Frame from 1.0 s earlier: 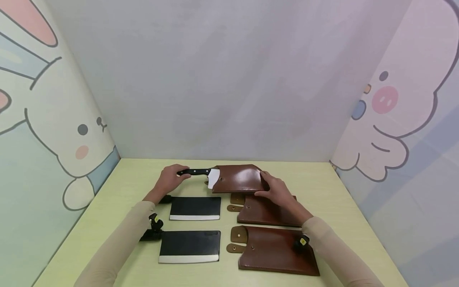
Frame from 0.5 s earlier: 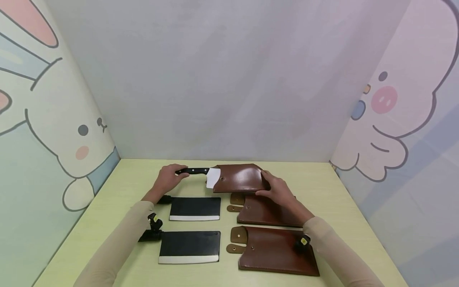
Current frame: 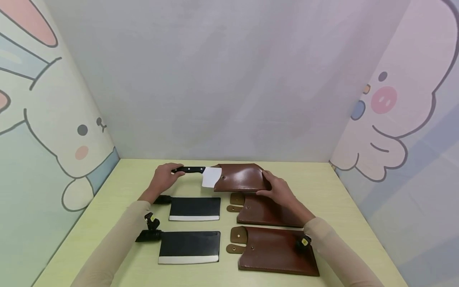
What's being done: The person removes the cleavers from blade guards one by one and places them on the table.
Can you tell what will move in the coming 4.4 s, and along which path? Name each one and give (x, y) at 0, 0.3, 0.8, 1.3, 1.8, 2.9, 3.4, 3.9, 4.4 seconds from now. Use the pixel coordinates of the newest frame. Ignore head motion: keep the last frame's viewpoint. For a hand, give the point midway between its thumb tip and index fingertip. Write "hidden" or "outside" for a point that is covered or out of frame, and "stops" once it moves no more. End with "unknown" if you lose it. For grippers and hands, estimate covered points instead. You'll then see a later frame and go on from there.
silver cleaver with black handle: (211, 175) (210, 175) (207, 174) (204, 173) (201, 171) (191, 172) (190, 177) stops
brown leather blade guard: (240, 177) (242, 176) (245, 175) (247, 175) (249, 174) (257, 173) (258, 175) stops
left hand: (182, 171) (180, 170) (176, 170) (172, 168) (167, 167) (155, 166) (155, 169) stops
right hand: (259, 182) (262, 182) (264, 181) (266, 181) (270, 180) (279, 179) stops

